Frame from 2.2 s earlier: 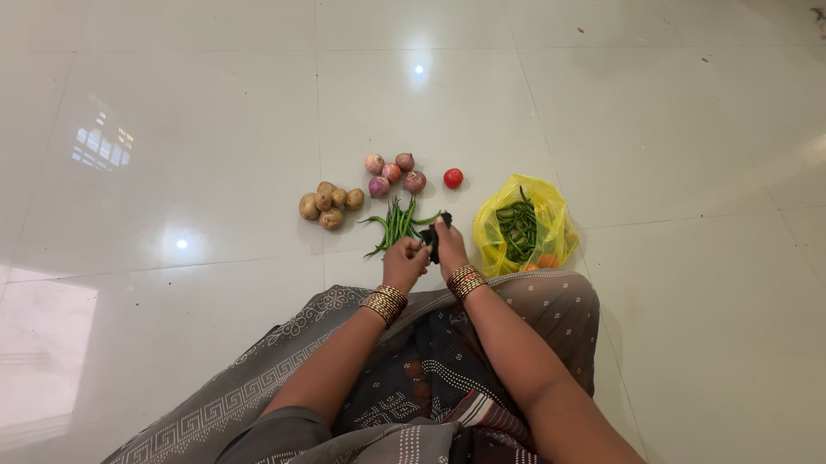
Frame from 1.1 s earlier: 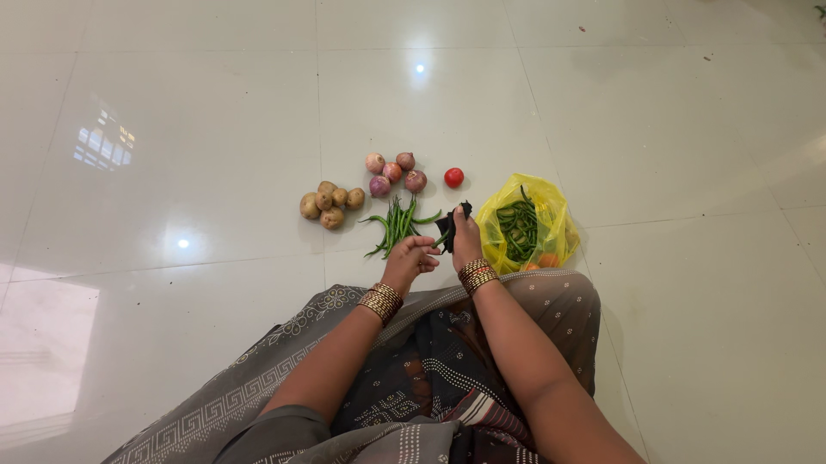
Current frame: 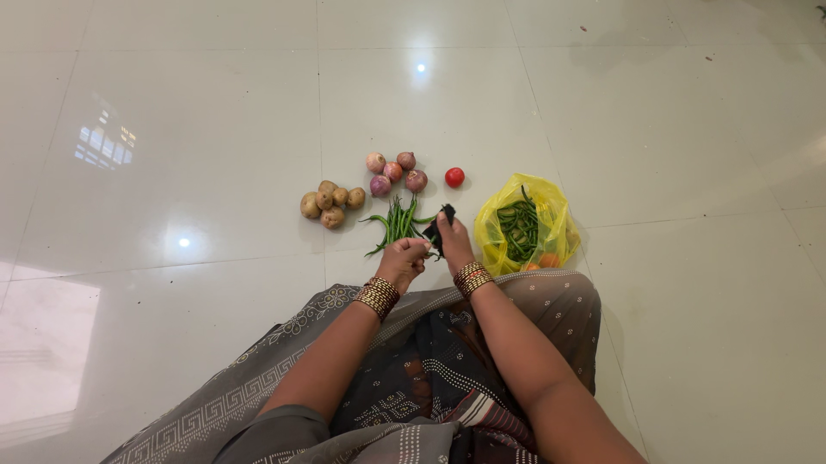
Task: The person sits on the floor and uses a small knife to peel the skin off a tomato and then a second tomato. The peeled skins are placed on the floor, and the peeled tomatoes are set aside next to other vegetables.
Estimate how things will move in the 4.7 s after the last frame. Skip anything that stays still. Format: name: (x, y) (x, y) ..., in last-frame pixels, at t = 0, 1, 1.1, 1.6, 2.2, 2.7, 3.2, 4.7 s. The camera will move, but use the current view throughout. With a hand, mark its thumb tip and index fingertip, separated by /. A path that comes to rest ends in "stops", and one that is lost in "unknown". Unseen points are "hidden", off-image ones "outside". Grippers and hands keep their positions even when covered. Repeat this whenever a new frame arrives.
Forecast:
left hand: (428, 246)/(426, 244) (422, 242)/(419, 240) (422, 242)/(424, 240) (440, 257)/(438, 245) (431, 249)/(428, 253) (424, 244)/(419, 252) (438, 252)/(431, 255) (435, 248)/(431, 257)
right hand: (442, 213)/(432, 227) (433, 217)/(423, 229) (437, 216)/(426, 228) (461, 209)/(450, 217) (450, 212)/(438, 222) (438, 216)/(425, 230) (455, 211)/(442, 223) (451, 211)/(438, 224)

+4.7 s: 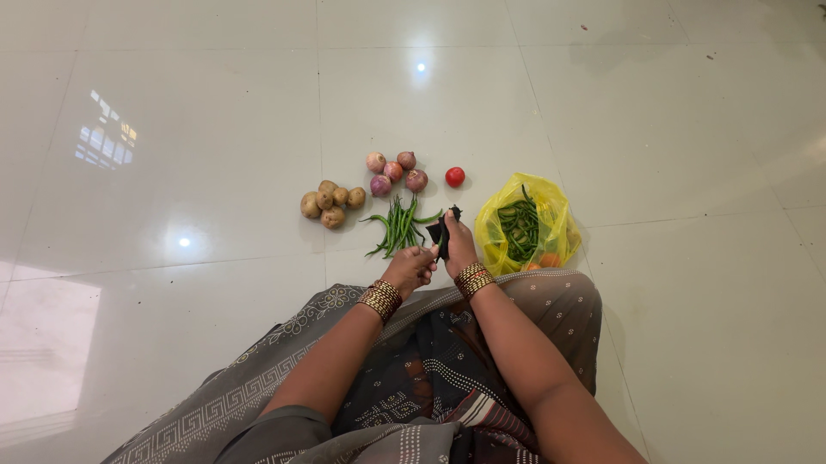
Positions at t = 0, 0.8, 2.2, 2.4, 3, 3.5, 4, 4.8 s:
green chili: (441, 238) (443, 241) (421, 246) (422, 253) (419, 255) (429, 256) (425, 259) hidden
left hand: (436, 248)/(432, 257) (436, 252)/(429, 257) (406, 226)/(414, 238) (407, 228)/(418, 243) (412, 229)/(420, 249) (425, 236)/(431, 248) (433, 243)/(432, 253) (430, 249)/(430, 264)
right hand: (452, 211)/(439, 224) (457, 211)/(446, 222) (461, 208)/(450, 218) (441, 216)/(427, 225) (422, 224)/(408, 220) (435, 216)/(428, 223) (429, 221)/(423, 224) (428, 222)/(418, 236)

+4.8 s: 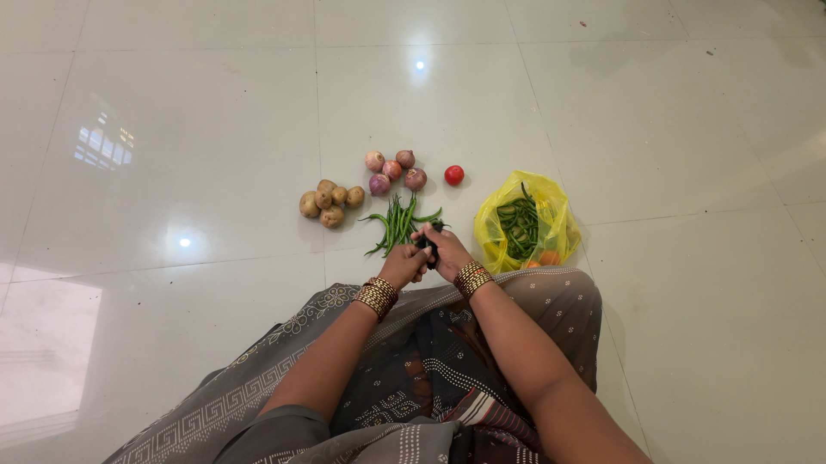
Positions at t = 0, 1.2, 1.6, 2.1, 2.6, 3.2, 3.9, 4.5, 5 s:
small black cloth: (431, 241) (432, 220) (432, 221) (432, 227) (438, 230) (433, 235) (425, 238) (423, 226) (432, 226)
left hand: (429, 249)/(429, 263) (417, 234)/(428, 245) (420, 239)/(427, 250) (418, 237)/(424, 249) (425, 244)/(427, 261) (425, 247)/(427, 267) (418, 238)/(420, 256) (419, 240)/(426, 258) (424, 242)/(435, 256)
right hand: (427, 222)/(418, 236) (438, 217)/(428, 211) (432, 217)/(424, 221) (434, 219)/(425, 229) (444, 214)/(434, 226) (442, 216)/(430, 227) (425, 220)/(412, 230) (424, 224)/(414, 232) (435, 218)/(428, 220)

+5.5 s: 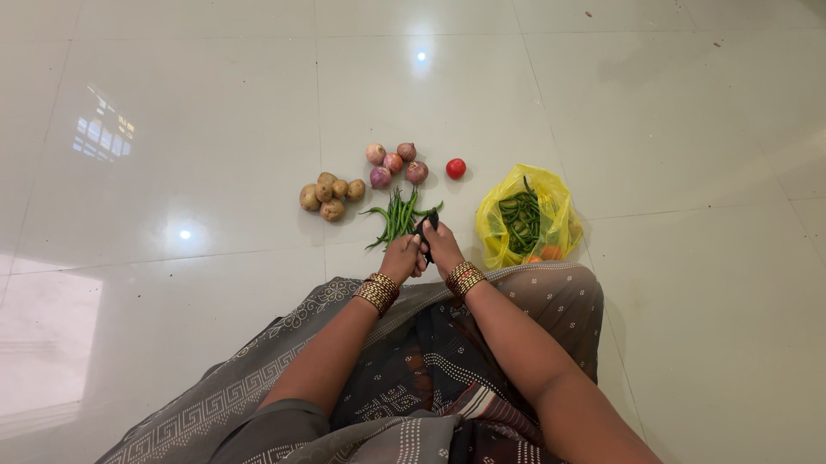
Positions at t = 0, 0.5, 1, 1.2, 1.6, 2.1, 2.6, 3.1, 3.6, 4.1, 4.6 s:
small black cloth: (426, 231) (432, 228) (423, 230) (438, 221) (527, 202) (529, 217) hidden hidden hidden hidden (525, 204)
left hand: (417, 236)/(423, 251) (425, 242)/(430, 256) (397, 233)/(403, 242) (385, 231)/(391, 240) (388, 235)/(389, 235) (404, 256)/(404, 252) (406, 274)/(404, 273) (404, 278)/(404, 277) (404, 278)/(403, 276) (404, 279)/(404, 277) (424, 276)/(418, 275)
right hand: (425, 221)/(416, 229) (436, 215)/(428, 227) (421, 228)/(424, 233) (436, 219)/(439, 227) (528, 195)/(525, 201) (522, 218)/(531, 224) (528, 232)/(535, 236) (520, 246)/(534, 244) (498, 262)/(514, 252) (494, 265)/(512, 248) (502, 208)/(531, 203)

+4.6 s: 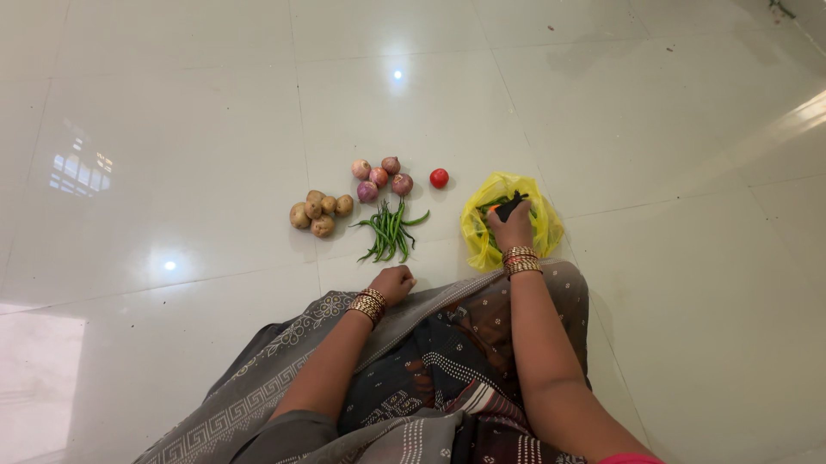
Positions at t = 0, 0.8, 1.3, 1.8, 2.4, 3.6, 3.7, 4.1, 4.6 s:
small black cloth: (508, 206) (416, 223) (422, 227) (414, 219) (409, 223) (419, 219) (418, 219) (410, 225) (409, 229)
orange-red tomato: (493, 211) (400, 224) (406, 227) (400, 227) (393, 226) (398, 226) (397, 225) stops
left hand: (416, 281)/(410, 281) (388, 220)/(393, 225) (394, 226)/(400, 223) (392, 224)/(395, 219) (385, 223)/(388, 219) (391, 223)/(393, 220) stops
right hand: (487, 211)/(513, 205) (421, 229)/(419, 210) (428, 226)/(423, 211) (425, 225)/(417, 216) (410, 233)/(409, 213) (416, 228)/(422, 212) (416, 229)/(421, 212) (410, 233)/(408, 215) (410, 234)/(406, 219)

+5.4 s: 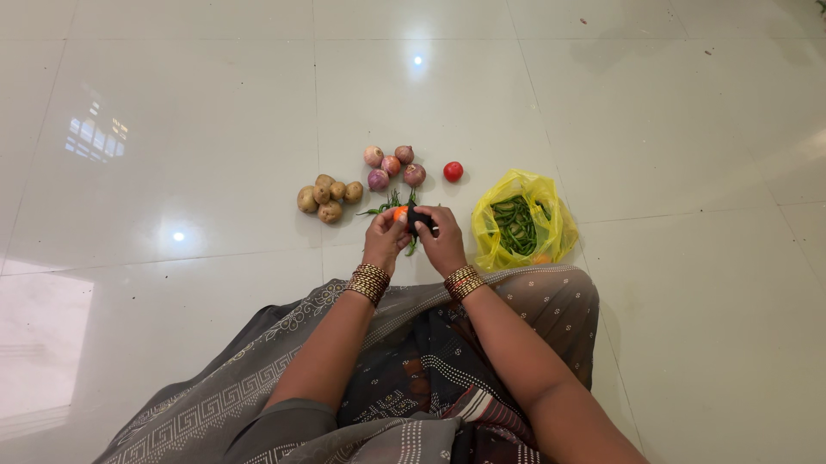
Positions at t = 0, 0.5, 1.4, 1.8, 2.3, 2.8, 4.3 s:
small black cloth: (419, 220) (429, 211) (424, 218) (432, 218) (425, 224) (433, 219) (439, 213)
orange-red tomato: (401, 215) (420, 224) (410, 218) (413, 218) (408, 221) (416, 227) (425, 229)
left hand: (403, 215)/(402, 209) (420, 226)/(416, 213) (410, 220)/(408, 210) (414, 221)/(415, 209) (410, 222)/(408, 213) (417, 228)/(414, 218) (423, 229)/(420, 218)
right hand: (420, 224)/(419, 210) (437, 213)/(433, 205) (428, 221)/(428, 211) (436, 222)/(434, 213) (432, 225)/(429, 218) (432, 222)/(439, 218) (436, 219)/(438, 201)

